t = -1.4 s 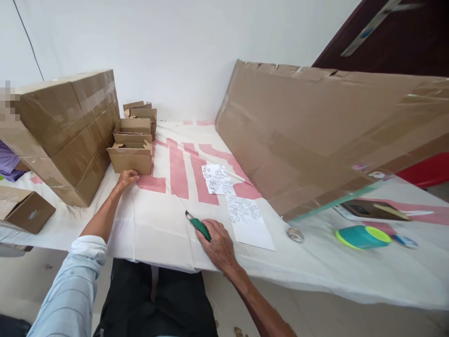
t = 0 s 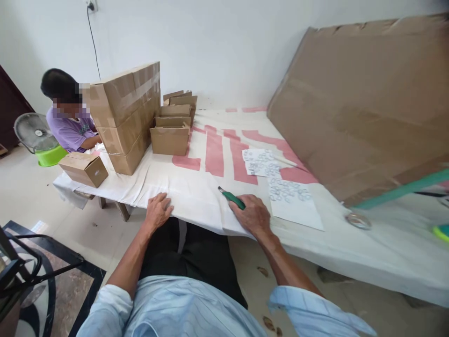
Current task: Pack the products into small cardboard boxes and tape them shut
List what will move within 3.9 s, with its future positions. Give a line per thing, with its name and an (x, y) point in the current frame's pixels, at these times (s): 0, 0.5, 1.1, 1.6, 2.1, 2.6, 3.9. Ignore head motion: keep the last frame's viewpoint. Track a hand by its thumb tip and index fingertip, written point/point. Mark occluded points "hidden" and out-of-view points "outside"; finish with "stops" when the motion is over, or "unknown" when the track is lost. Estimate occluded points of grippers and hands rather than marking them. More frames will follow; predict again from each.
small taped cardboard box: (84, 169) (84, 169) (84, 169) (84, 169) (84, 169) (84, 169) (98, 172)
green utility knife: (232, 198) (232, 195) (230, 188) (230, 188) (233, 183) (227, 196) (229, 198)
left hand: (171, 208)/(172, 202) (137, 194)/(133, 188) (126, 189)/(121, 191) (125, 191)/(121, 192) unknown
right hand: (232, 202)/(234, 201) (232, 199)/(233, 198) (232, 193)/(232, 193) (233, 193)/(233, 191) (232, 189)/(236, 187) (229, 200)/(231, 199) (229, 201)/(230, 200)

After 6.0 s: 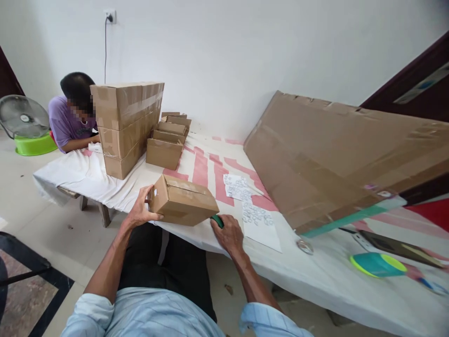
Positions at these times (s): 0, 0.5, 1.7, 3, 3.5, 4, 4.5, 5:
small taped cardboard box: (184, 200) (175, 196) (176, 201) (176, 204) (176, 205) (177, 205) (176, 205) (182, 198)
left hand: (162, 218)/(155, 185) (161, 215)/(151, 185) (181, 220)/(170, 188) (181, 220)/(171, 189) (180, 220)/(170, 189) (181, 221)/(171, 189) (181, 220)/(171, 189) (177, 220)/(167, 187)
right hand: (214, 220)/(214, 219) (213, 216)/(215, 217) (177, 193)/(176, 195) (176, 191)/(175, 193) (179, 190)/(176, 196) (176, 191)/(176, 194) (178, 192)/(175, 198) (198, 184)/(199, 188)

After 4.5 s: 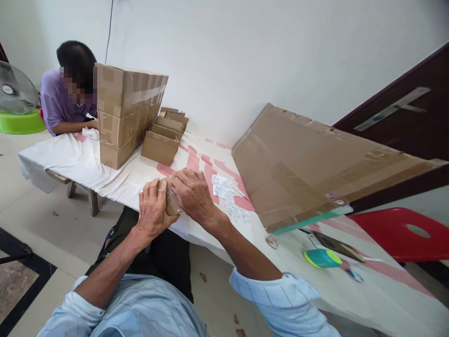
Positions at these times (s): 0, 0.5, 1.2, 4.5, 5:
small taped cardboard box: (172, 197) (177, 191) (154, 179) (146, 185) (179, 188)
small thin blade-like tool: hidden (196, 181) (259, 213) (246, 220) (246, 225)
left hand: (174, 212)/(168, 181) (170, 212)/(164, 179) (150, 189)/(141, 164) (145, 187)/(138, 172) (163, 193)/(161, 168)
right hand: (174, 184)/(171, 190) (197, 177)/(197, 181) (253, 209)/(252, 212) (244, 220)/(242, 216) (246, 229)/(244, 227)

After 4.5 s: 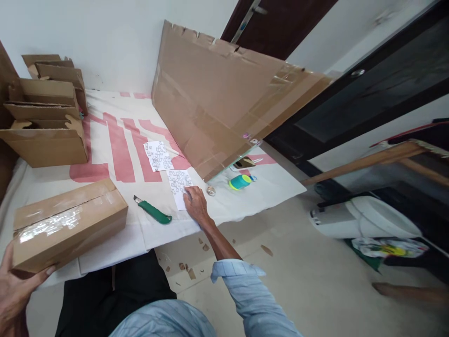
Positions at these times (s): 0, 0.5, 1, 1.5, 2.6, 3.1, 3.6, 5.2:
small taped cardboard box: (69, 225) (105, 219) (106, 220) (95, 229) hidden (110, 197) (101, 188) (101, 188)
small thin blade-like tool: (188, 194) (190, 198) (168, 187) (56, 248) (199, 190) (202, 189) (197, 186) (192, 187)
left hand: (57, 255)/(31, 233) (82, 268)/(52, 231) (93, 265)/(64, 233) (100, 265)/(71, 236) unknown
right hand: (187, 195)/(183, 191) (191, 203)/(188, 200) (170, 191)/(167, 189) (68, 246)/(51, 257) (195, 191)/(193, 193) (198, 189)/(196, 190) (193, 186)/(190, 188) (188, 187)/(187, 190)

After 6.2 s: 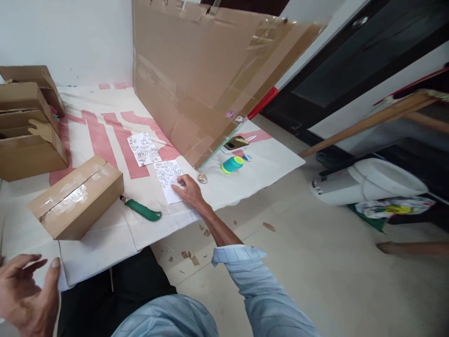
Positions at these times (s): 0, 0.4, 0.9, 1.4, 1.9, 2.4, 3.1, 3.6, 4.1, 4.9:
small taped cardboard box: (77, 198) (82, 199) (74, 230) (72, 235) (73, 239) (68, 244) (69, 241) (62, 244) (58, 252) (54, 247)
green utility knife: (142, 210) (142, 210) (142, 210) (141, 215) (107, 215) (69, 238) (82, 217) (140, 190) hidden hidden
left hand: (61, 255)/(43, 252) (82, 235)/(54, 206) (54, 278)/(32, 238) (50, 293)/(9, 251) (58, 291)/(16, 269) (58, 292)/(21, 266) (51, 294)/(17, 263) (36, 299)/(3, 263) (36, 305)/(6, 260) (22, 297)/(1, 247)
right hand: (174, 186)/(177, 183) (180, 186)/(182, 184) (129, 213)/(125, 199) (136, 220)/(139, 215) (93, 229)/(89, 224) (50, 256)/(42, 259) (61, 234)/(77, 222) (131, 197)/(131, 192) (81, 236)/(77, 227) (76, 242)/(68, 230)

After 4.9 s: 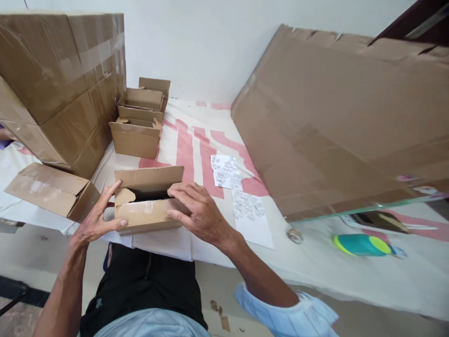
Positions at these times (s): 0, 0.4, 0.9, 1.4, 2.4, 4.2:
small taped cardboard box: (149, 201) (151, 210) (152, 213) (156, 214) (159, 213) (157, 210)
teal printed product packet: hidden (152, 213) (152, 213) (150, 214) (153, 211) (156, 157)
left hand: (125, 220)/(120, 182) (119, 226)/(119, 183) (129, 235)/(119, 183) (131, 235)/(121, 184) (133, 235)/(124, 184) unknown
right hand: (169, 207)/(165, 195) (176, 234)/(174, 237) (176, 210)/(175, 211) (174, 216)/(172, 209) (170, 203)/(171, 208) (171, 153)/(180, 162)

